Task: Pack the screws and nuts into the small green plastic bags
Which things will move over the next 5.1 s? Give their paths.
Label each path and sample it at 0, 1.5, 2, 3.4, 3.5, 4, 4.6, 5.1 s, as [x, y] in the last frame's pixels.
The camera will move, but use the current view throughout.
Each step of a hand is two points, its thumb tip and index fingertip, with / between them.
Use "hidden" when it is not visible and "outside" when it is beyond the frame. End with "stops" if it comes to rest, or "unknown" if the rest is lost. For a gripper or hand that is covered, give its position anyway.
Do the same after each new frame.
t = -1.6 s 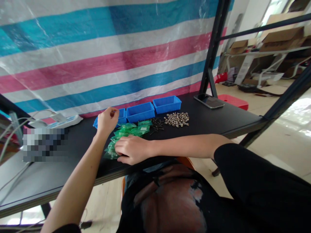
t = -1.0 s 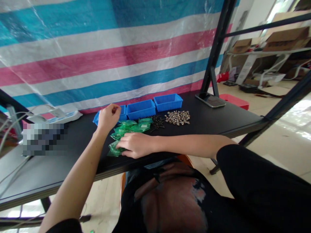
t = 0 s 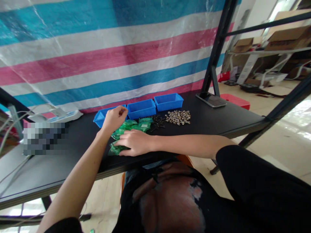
small green plastic bag with hardware: [117, 147] [132, 119] stops
left hand: [127, 111]/[128, 112] [131, 114]/[131, 116] stops
right hand: [119, 154]/[113, 145] [135, 114]/[134, 114] [134, 114]/[135, 113] [135, 115]/[137, 113] [135, 115]/[137, 113] [136, 115]/[135, 114] stops

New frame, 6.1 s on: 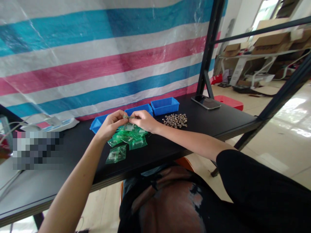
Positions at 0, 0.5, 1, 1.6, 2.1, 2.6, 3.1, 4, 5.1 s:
small green plastic bag with hardware: [129, 125] [128, 124] [128, 124] [129, 124] [129, 123] [129, 122] [129, 121] [135, 119] [139, 117]
right hand: [128, 120]/[130, 124] [127, 118]/[130, 121] [128, 118]/[129, 121] [127, 118]/[130, 121] [129, 118]/[132, 121] [129, 115]/[129, 118] [129, 116]/[130, 119] [133, 115]/[134, 117] [135, 113]/[137, 115]

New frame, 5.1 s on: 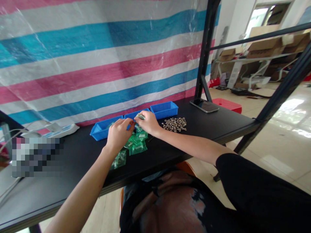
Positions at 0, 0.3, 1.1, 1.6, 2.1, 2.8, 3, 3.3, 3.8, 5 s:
left hand: [133, 122]/[133, 124] [136, 124]/[135, 125] [132, 119]/[130, 118] [131, 119]/[129, 117] [129, 118]/[130, 117] [131, 118]/[135, 116] [132, 119]/[135, 116] [132, 120]/[133, 117] [133, 123]/[133, 123] [133, 124]/[133, 124]

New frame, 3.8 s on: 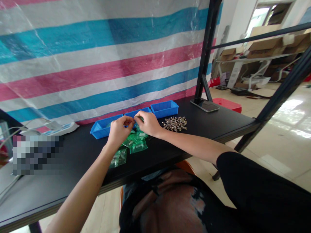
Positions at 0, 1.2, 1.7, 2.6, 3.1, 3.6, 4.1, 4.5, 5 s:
small green plastic bag with hardware: [138, 122] [138, 122] [138, 121] [138, 122] [135, 118] [135, 116] [151, 99] [135, 120] [129, 117]
left hand: [133, 121]/[134, 121] [133, 123]/[133, 122] [133, 123]/[133, 122] [134, 125]/[134, 125] [129, 121]/[128, 122] [131, 120]/[129, 122] [122, 116]/[122, 118] [130, 118]/[130, 121] [124, 116]/[124, 118]
right hand: [135, 118]/[134, 120] [136, 120]/[134, 121] [136, 119]/[134, 121] [136, 121]/[134, 123] [131, 122]/[132, 118] [133, 118]/[135, 120] [150, 101]/[151, 104] [140, 119]/[133, 118] [140, 118]/[135, 115]

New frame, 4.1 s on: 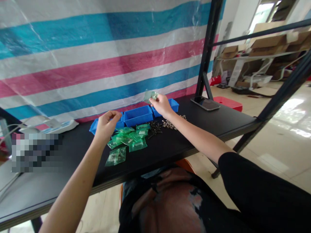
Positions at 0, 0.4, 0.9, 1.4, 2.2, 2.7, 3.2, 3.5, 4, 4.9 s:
small green plastic bag with hardware: [151, 96] [134, 118] [128, 115] [132, 116] [134, 120] [136, 121] [136, 120] [136, 119] [134, 118] [134, 114]
left hand: [121, 114]/[121, 116] [129, 116]/[129, 119] [123, 114]/[123, 116] [127, 116]/[127, 118] [131, 116]/[131, 121] [132, 121]/[132, 121] [133, 124]/[133, 121] [133, 124]/[135, 121] [134, 121]/[134, 121] [130, 118]/[131, 119]
right hand: [149, 99]/[150, 102] [140, 117]/[133, 116] [139, 116]/[134, 113] [135, 118]/[135, 112] [134, 120]/[132, 120] [136, 119]/[135, 120] [137, 119]/[136, 120] [136, 119]/[135, 119] [137, 122]/[133, 116] [140, 113]/[139, 109]

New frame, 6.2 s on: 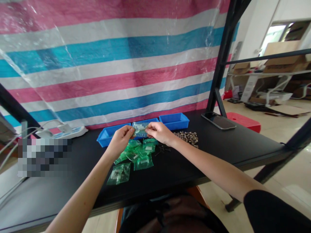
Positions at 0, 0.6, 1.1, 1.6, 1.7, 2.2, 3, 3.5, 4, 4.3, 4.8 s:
small green plastic bag with hardware: [140, 130] [141, 127] [143, 131] [141, 132] [141, 132] [118, 124] [114, 131] [114, 131] [114, 131] [114, 131] hidden
small green plastic bag with hardware: [120, 173] [120, 173] [120, 173] [120, 173] [120, 173] [120, 173] [120, 173] [120, 173] [120, 173] [120, 173] [116, 181]
left hand: [137, 128]/[135, 133] [137, 131]/[136, 132] [134, 129]/[137, 129] [136, 130]/[136, 126] [136, 131]/[136, 127] [112, 125]/[111, 125] [112, 129]/[114, 129] [122, 131]/[125, 132] [128, 134]/[130, 136] [129, 133]/[131, 135] [127, 132]/[129, 133]
right hand: [145, 130]/[146, 133] [146, 128]/[147, 130] [146, 126]/[148, 126] [144, 131]/[145, 127] [145, 131]/[144, 128] [144, 133]/[141, 130] [142, 136]/[140, 138] [142, 135]/[140, 137] [145, 132]/[144, 134] [141, 144]/[141, 143] [123, 212]/[122, 188]

